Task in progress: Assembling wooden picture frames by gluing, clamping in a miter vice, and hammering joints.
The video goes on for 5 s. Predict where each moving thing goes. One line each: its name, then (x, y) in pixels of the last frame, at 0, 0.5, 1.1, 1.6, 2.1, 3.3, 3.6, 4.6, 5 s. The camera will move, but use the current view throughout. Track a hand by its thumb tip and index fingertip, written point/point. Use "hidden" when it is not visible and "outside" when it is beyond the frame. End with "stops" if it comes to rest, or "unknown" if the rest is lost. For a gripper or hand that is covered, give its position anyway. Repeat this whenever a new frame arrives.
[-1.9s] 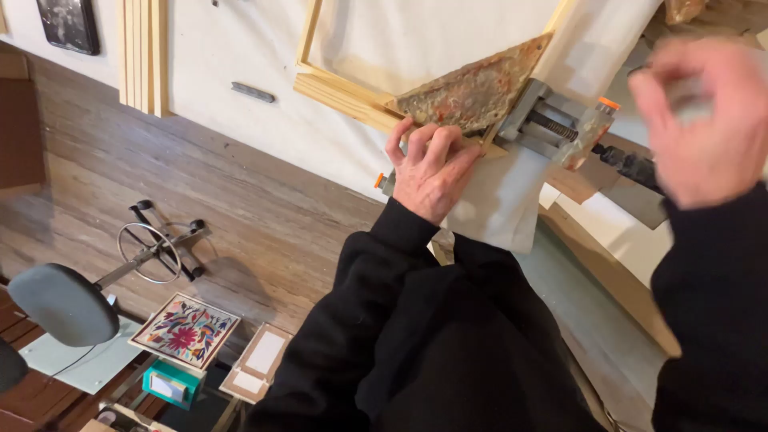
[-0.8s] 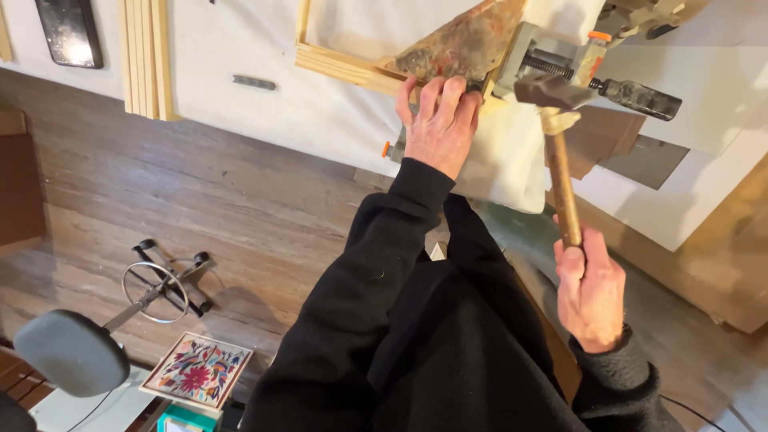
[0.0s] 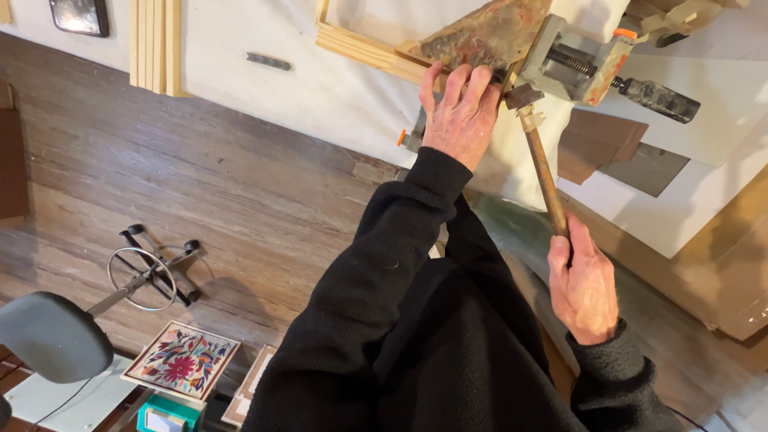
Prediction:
wooden-handled hammer: (541, 164) (561, 161) (644, 209) (568, 203) (571, 159) (535, 161) (572, 156) (626, 147) outside
left hand: (493, 100)/(492, 92) (495, 99)/(493, 92) (499, 101)/(501, 33) (485, 112)/(506, 25) (484, 111)/(505, 24) (482, 104)/(504, 26) (482, 102)/(500, 25) (478, 106)/(501, 22) (432, 191)/(396, 164)
right hand: (562, 239)/(568, 212) (575, 244)/(574, 220) (607, 300)/(622, 274) (560, 286)/(559, 281) (550, 239)/(556, 235) (543, 230)/(550, 224) (555, 233)/(559, 228) (597, 232)/(591, 231) outside

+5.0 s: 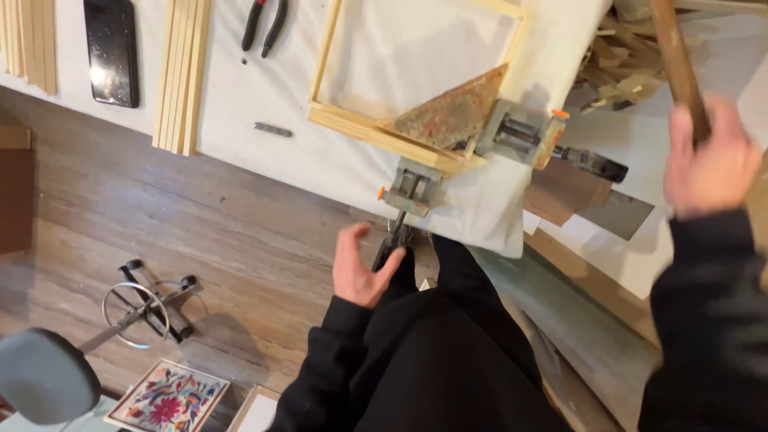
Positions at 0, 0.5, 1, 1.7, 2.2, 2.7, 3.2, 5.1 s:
rectangular wooden picture frame: (414, 62) (414, 62) (414, 62) (414, 62) (414, 62) (414, 62) (414, 62) (409, 20)
rusty triangular metal plate: (454, 114) (454, 114) (454, 114) (454, 114) (454, 114) (454, 114) (463, 93) (387, 7)
black vice screw handle: (390, 250) (402, 244) (398, 252) (395, 264) (391, 265) hidden hidden (370, 241)
left hand: (401, 247)/(369, 223) (418, 240)/(398, 249) (421, 260)/(407, 264) (387, 252)/(402, 258) (378, 252)/(404, 270) (443, 177)/(405, 125) (453, 142)/(435, 63) unknown
right hand: (683, 119)/(695, 120) (598, 173)/(606, 168) (587, 164)/(591, 169) (606, 168)/(610, 166) (601, 184)/(622, 173) (616, 173)/(638, 169) (574, 114)/(585, 106) (265, 73)/(285, 49)

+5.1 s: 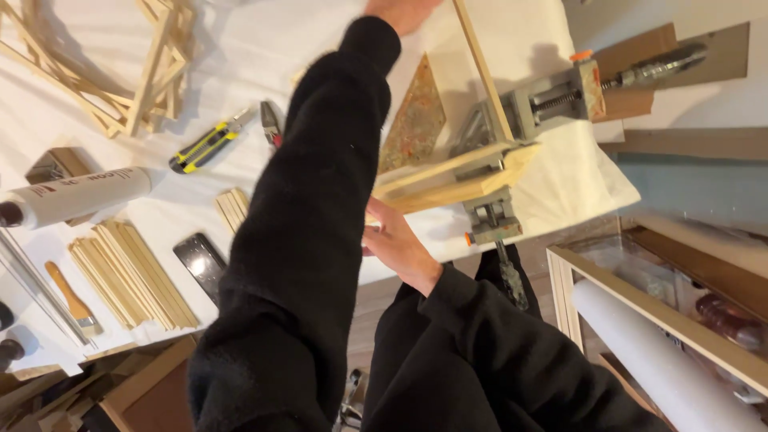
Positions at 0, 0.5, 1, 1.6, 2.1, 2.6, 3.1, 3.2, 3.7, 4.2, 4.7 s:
yellow and black utility knife: (206, 145) (206, 145) (258, 171) (560, 232) (558, 209) (568, 202) (563, 209) (569, 216) (576, 200) (569, 210) (581, 212)
right hand: (348, 226)/(342, 195) (375, 275)/(363, 268) (385, 235)/(355, 207) (529, 199)/(552, 178) (536, 185)/(529, 162) (533, 184)/(529, 165) (531, 188)/(525, 167) (531, 188)/(526, 169) stops

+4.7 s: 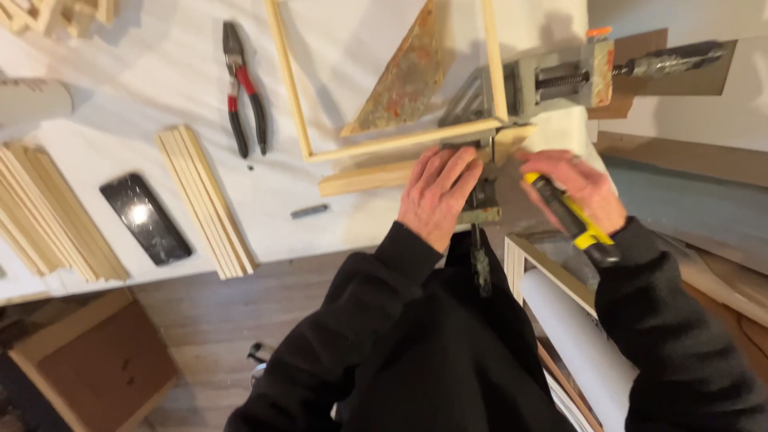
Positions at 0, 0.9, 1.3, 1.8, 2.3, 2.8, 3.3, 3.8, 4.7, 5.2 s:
yellow and black utility knife: (571, 217) (566, 215) (618, 262) (564, 268) (565, 229) (548, 220) (551, 229) (551, 214) (562, 199) (552, 193)
left hand: (461, 191)/(475, 162) (461, 193)/(473, 166) (505, 264)/(499, 250) (331, 295)/(336, 312) (423, 241)/(423, 221) (471, 187)/(477, 161) stops
right hand: (525, 180)/(525, 165) (525, 201)/(520, 179) (549, 257)/(546, 237) (509, 280)/(499, 262) (521, 188)/(530, 174) (522, 191)/(519, 168) (522, 190)/(515, 169) (518, 180)/(514, 162) (528, 176)/(523, 156) (527, 177)/(517, 154)

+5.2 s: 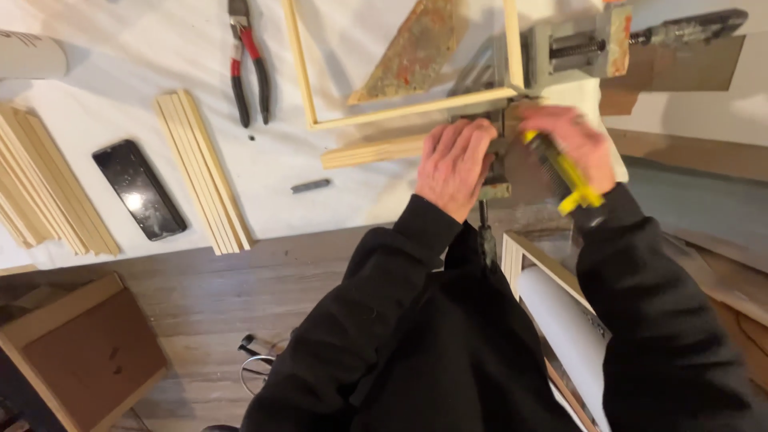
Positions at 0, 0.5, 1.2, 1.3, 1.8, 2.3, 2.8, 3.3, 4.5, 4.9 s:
rectangular wooden picture frame: (404, 26) (404, 26) (404, 26) (404, 26) (404, 26) (404, 26) (407, 31) (424, 40) (414, 42) (413, 37)
rusty triangular metal plate: (414, 54) (414, 54) (414, 54) (414, 54) (414, 54) (414, 54) (414, 54) (414, 54) (497, 62) (494, 61)
yellow and black utility knife: (562, 174) (571, 195) (594, 273) (546, 262) (164, 54) (144, 6) stops
left hand: (486, 161)/(490, 135) (487, 165)/(491, 139) (450, 299)/(452, 290) (339, 309)/(349, 298) (252, 326)/(259, 324) (253, 201)/(252, 184) (332, 121)/(311, 86) (324, 118)/(310, 87) (470, 74)/(478, 24) (465, 72)/(473, 26)
right hand: (537, 157)/(529, 131) (545, 167)/(538, 148) (523, 290)/(513, 266) (493, 291)/(477, 263) (177, 81)/(133, 30) (236, 164)/(214, 135) outside outside outside outside

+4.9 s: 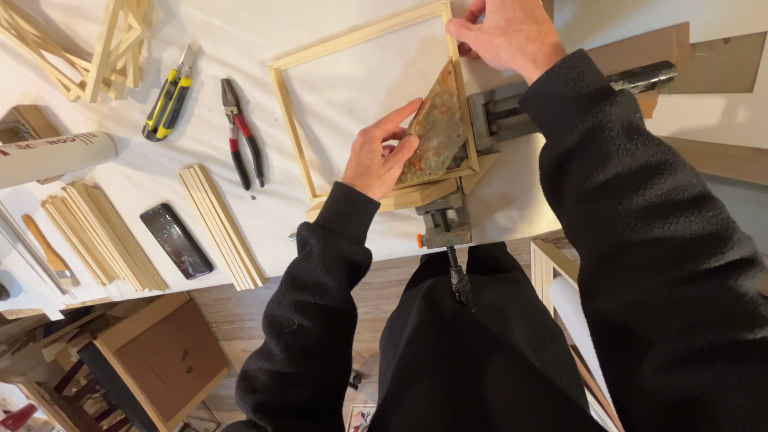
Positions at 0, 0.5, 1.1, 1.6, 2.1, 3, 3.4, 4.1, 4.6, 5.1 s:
rectangular wooden picture frame: (374, 108) (363, 106) (361, 127) (357, 130) (351, 127) stops
rusty triangular metal plate: (437, 132) (431, 131) (426, 155) (425, 155) (419, 157) (427, 129) (433, 127) (436, 128) (440, 136) (439, 125)
thick mitered wood block: (389, 199) (389, 199) (386, 204) (381, 206) (373, 209) (408, 191) (413, 193) (415, 191) (417, 196) (412, 193)
left hand: (415, 141)/(419, 102) (407, 141)/(409, 107) (364, 215)/(374, 184) (362, 216)/(373, 187) (367, 225)/(378, 207) (429, 208)/(443, 188) (431, 208)/(447, 190) (434, 211)/(449, 190) (434, 210)/(449, 191) (455, 202)/(463, 174)
right hand: (451, 26)/(464, 39) (438, 29)/(459, 32) (448, 189)/(396, 171) (446, 184)/(391, 164) (438, 186)/(403, 162) (492, 200)/(491, 186) (452, 304)/(472, 285) (470, 290)/(445, 294) (467, 295)/(451, 290) (530, 226)/(520, 217)

